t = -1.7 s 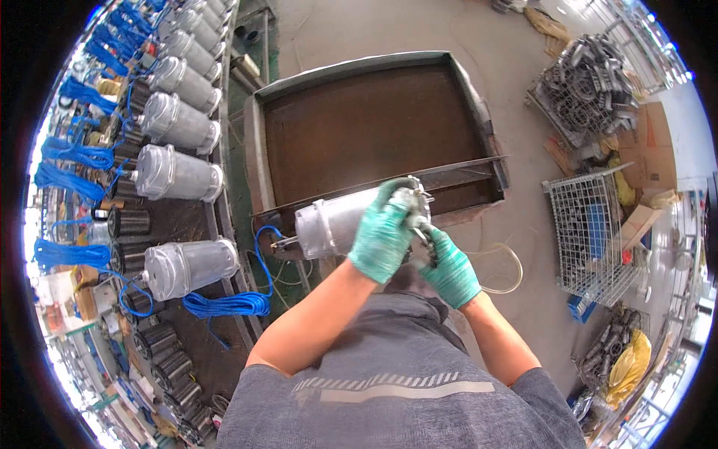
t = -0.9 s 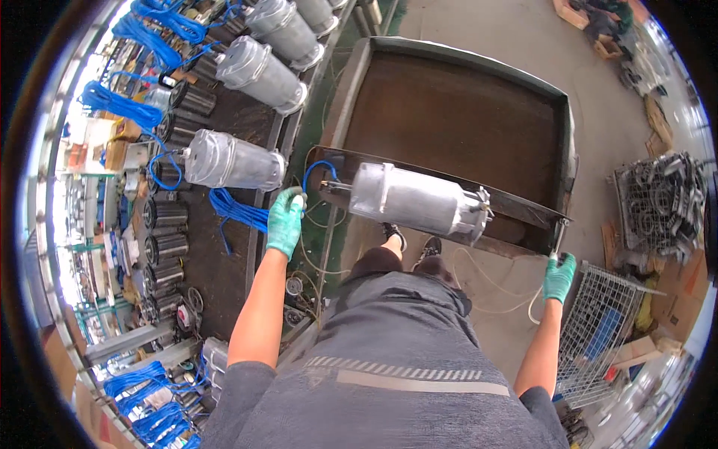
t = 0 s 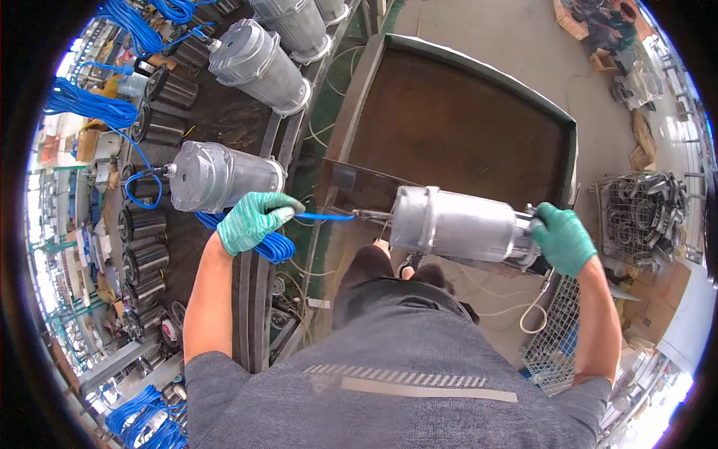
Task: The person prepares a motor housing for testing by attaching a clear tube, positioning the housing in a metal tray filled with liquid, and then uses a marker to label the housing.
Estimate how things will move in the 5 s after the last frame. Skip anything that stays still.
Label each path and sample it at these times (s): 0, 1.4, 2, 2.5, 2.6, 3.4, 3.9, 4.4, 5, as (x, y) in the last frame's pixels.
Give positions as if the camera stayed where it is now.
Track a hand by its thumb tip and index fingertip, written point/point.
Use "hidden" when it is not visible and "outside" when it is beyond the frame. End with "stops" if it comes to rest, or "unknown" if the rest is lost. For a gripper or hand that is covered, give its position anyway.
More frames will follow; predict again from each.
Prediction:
silver motor housing: (462, 227) (454, 155) (457, 155) (460, 157) (461, 157) (475, 155) stops
coiled blue power cable: (267, 244) (282, 202) (274, 204) (340, 202) stops
left hand: (292, 211)/(300, 209) (381, 144)/(375, 144) (378, 146)/(370, 146) stops
right hand: (537, 222)/(539, 223) (502, 169)/(504, 159) (504, 175)/(502, 167) (499, 177)/(506, 175) (500, 178)/(508, 176) (456, 247)/(465, 233) (476, 314)/(475, 297) (512, 215)/(521, 227) (539, 193)/(540, 205)

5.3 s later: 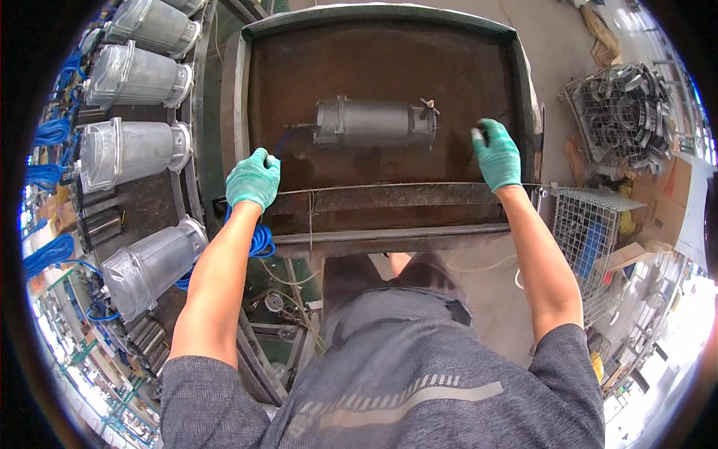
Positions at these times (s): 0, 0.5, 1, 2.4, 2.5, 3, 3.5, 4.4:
silver motor housing: (374, 123) (369, 124) (366, 123) (365, 120) (363, 120) (357, 119) stops
right hand: (474, 127)/(479, 123) (444, 101)/(438, 94) (446, 98)/(439, 93) (429, 84)/(433, 77) (426, 83)/(430, 76) (417, 59)/(425, 54) (424, 66)/(431, 65) (426, 67)/(435, 63)

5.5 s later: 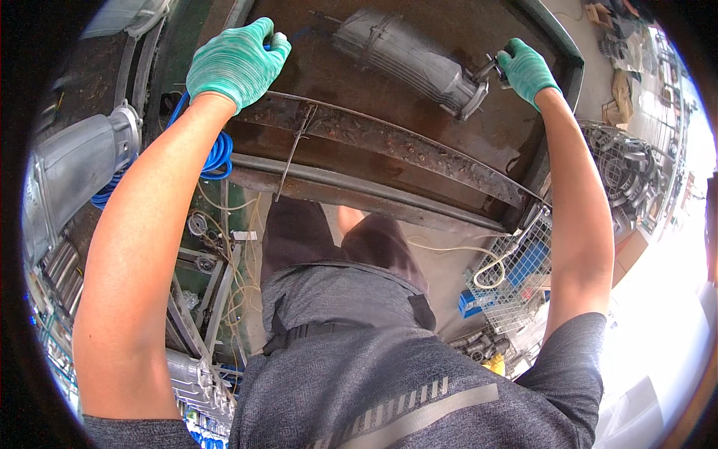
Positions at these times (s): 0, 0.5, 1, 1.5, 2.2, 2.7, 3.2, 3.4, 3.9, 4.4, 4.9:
right hand: (497, 52)/(503, 54) (498, 56)/(505, 58) (497, 56)/(502, 60) (496, 57)/(504, 60) (496, 57)/(503, 58) (495, 57)/(503, 57) (488, 63)/(499, 65) (483, 74)/(494, 74) (481, 87)/(486, 81) stops

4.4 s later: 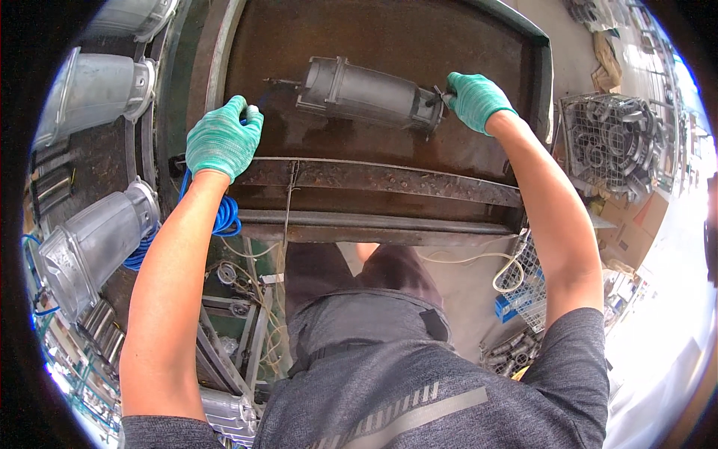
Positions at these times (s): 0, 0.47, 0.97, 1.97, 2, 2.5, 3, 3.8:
silver motor housing: (369, 95) (369, 94) (368, 94) (369, 95) (369, 94) (369, 94) (367, 91) (359, 83)
right hand: (449, 94)/(456, 90) (450, 94)/(454, 89) (449, 93)/(455, 87) (449, 94)/(456, 87) (449, 94)/(455, 87) (450, 91)/(455, 83) (445, 74)/(454, 67) (440, 52)/(450, 47)

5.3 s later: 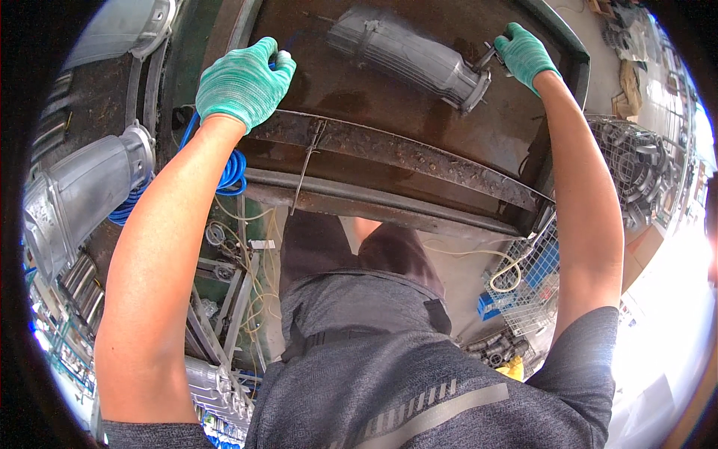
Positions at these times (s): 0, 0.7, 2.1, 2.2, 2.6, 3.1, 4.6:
silver motor housing: (408, 58) (417, 66) (434, 66) (425, 63) (451, 63) (431, 204) (389, 156)
coiled blue power cable: (231, 173) (232, 172) (233, 170) (231, 174) (220, 177) (171, 226) (157, 212)
left hand: (284, 54)/(269, 52) (285, 54)/(270, 52) (294, 50)/(268, 52) (285, 51)/(260, 55) (236, 25)/(228, 41) (67, 205)/(76, 208) (145, 230)/(136, 196)
right hand: (492, 39)/(502, 38) (502, 42)/(510, 39) (514, 46)/(517, 52) (501, 36)/(507, 42) (545, 49)/(548, 64) (551, 111)/(557, 139) (490, 114)/(491, 137)

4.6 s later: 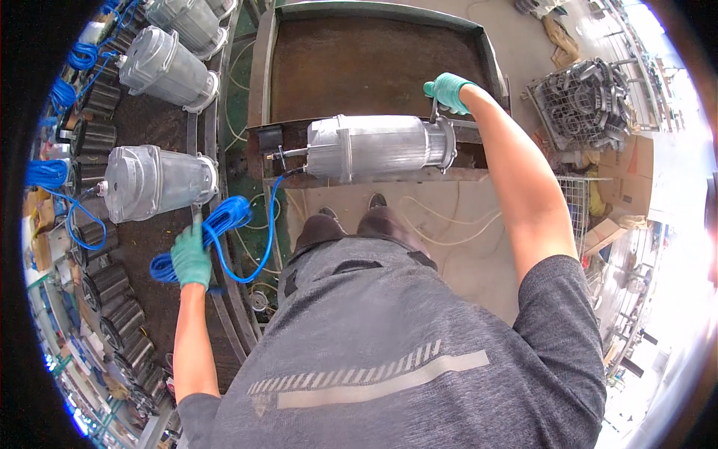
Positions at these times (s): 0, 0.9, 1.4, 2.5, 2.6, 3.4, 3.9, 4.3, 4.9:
silver motor housing: (378, 146) (376, 148) (375, 150) (392, 150) stops
coiled blue power cable: (215, 227) (186, 253) stops
left hand: (202, 248)/(196, 215) (281, 144)/(282, 157) (282, 138)/(283, 155) (267, 274)/(266, 282) (267, 282)/(262, 285) (285, 252)/(282, 264) (247, 266)/(240, 282) (279, 269)/(274, 286) (499, 173)/(489, 167)
right hand: (423, 90)/(433, 105) (435, 82)/(449, 93) (444, 143)/(449, 146) (449, 271)/(444, 282) (443, 276)/(439, 286) (510, 225)/(510, 219) (490, 165)/(483, 159) (468, 146)/(462, 148) (543, 208)/(536, 203)

